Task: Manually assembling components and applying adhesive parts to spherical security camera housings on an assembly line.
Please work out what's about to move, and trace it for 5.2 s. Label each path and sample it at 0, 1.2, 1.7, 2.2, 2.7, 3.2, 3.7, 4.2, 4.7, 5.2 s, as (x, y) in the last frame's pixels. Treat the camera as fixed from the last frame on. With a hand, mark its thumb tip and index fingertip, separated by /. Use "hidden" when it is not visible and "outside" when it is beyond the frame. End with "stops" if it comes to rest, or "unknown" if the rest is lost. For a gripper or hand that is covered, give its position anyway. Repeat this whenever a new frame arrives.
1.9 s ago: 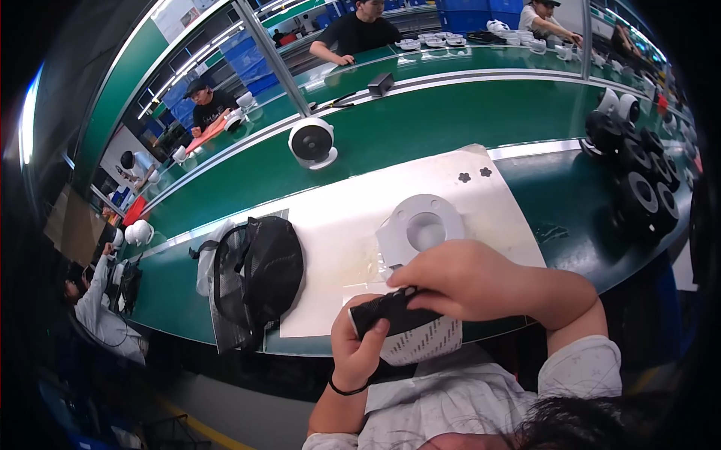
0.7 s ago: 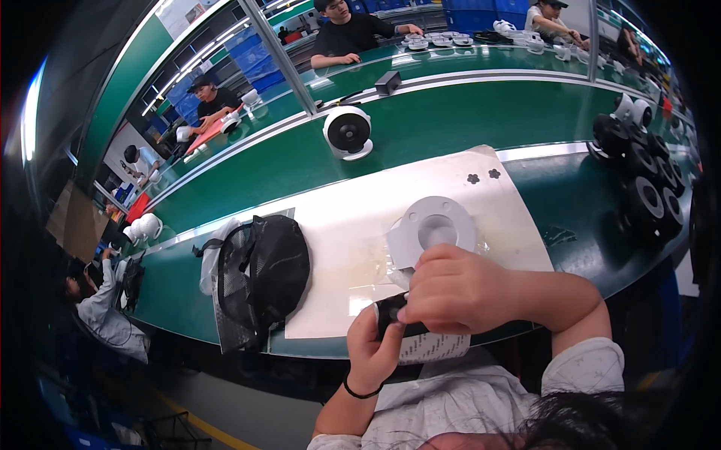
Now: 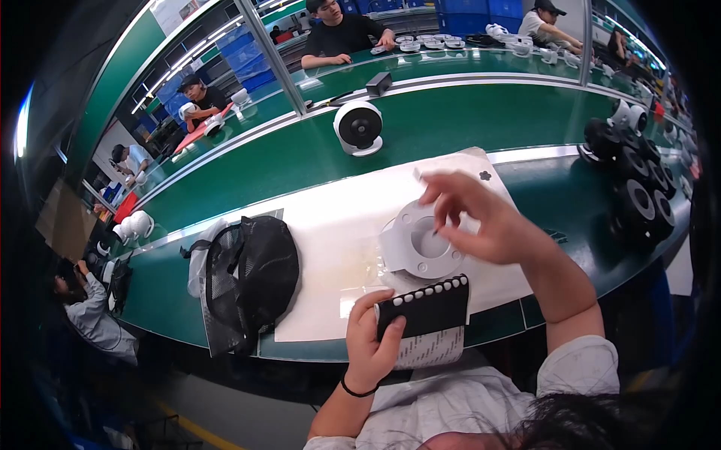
black adhesive pad sheet with white backing: (426, 316) (437, 319) (439, 324) (435, 325) (426, 334) (442, 321) (442, 320) (446, 321) (442, 322) (429, 320)
white spherical security camera: (422, 241) (422, 241) (422, 241) (422, 241) (422, 241) (422, 241) (422, 241) (393, 160) (403, 122) (480, 115)
left hand: (401, 317)/(399, 310) (416, 317)/(409, 310) (417, 319)/(406, 316) (416, 318)/(406, 316) (417, 317)/(408, 313) (418, 317)/(405, 316) (420, 318)/(406, 317) (422, 323)/(405, 325) (420, 326)/(406, 324) (411, 319)/(397, 319)
right hand: (450, 243)/(419, 198) (417, 223)/(393, 196) (430, 263)/(430, 260) (442, 293)/(434, 279) (427, 317)/(429, 312) (463, 262)/(463, 259) (471, 248)/(473, 232) (420, 158)/(424, 158) (406, 165)/(415, 163) (423, 187)/(426, 172)

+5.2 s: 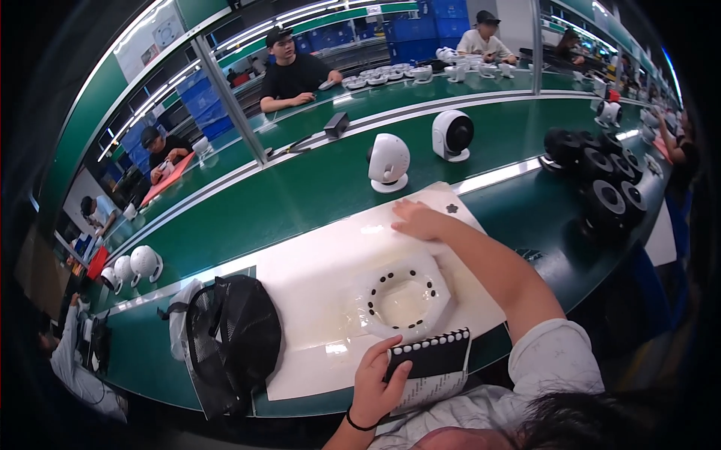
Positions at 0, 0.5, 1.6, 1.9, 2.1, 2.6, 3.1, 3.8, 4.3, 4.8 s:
left hand: (410, 365)/(395, 367) (406, 366)/(403, 359) (407, 366)/(400, 352) (405, 366)/(399, 352) (407, 366)/(400, 353) (408, 366)/(402, 356) (410, 366)/(402, 357) stops
right hand: (396, 226)/(396, 210) (397, 237)/(398, 227) stops

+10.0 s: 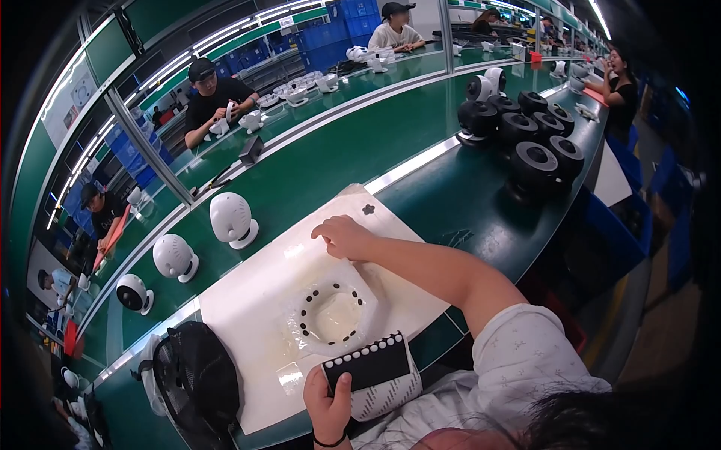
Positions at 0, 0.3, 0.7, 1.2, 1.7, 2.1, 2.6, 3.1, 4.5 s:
black adhesive pad sheet with white backing: (370, 370) (369, 371) (344, 367) (305, 361) (306, 363) (308, 366) (307, 371) (317, 378) (307, 392)
left hand: (345, 375)/(342, 369) (345, 374)/(341, 369) (311, 367)/(309, 355) (272, 362)/(269, 351) (285, 363)/(248, 353) (282, 368)/(264, 365) (289, 375)/(280, 366) (302, 390)/(289, 384) (300, 398)/(291, 393)
right hand: (332, 242)/(316, 238) (331, 242)/(316, 238) (330, 239)/(320, 232) (315, 349)/(287, 317) (313, 342)/(290, 322) (310, 344)/(302, 333) (303, 350)/(302, 339) (294, 243)/(294, 231) (327, 366)/(321, 363)

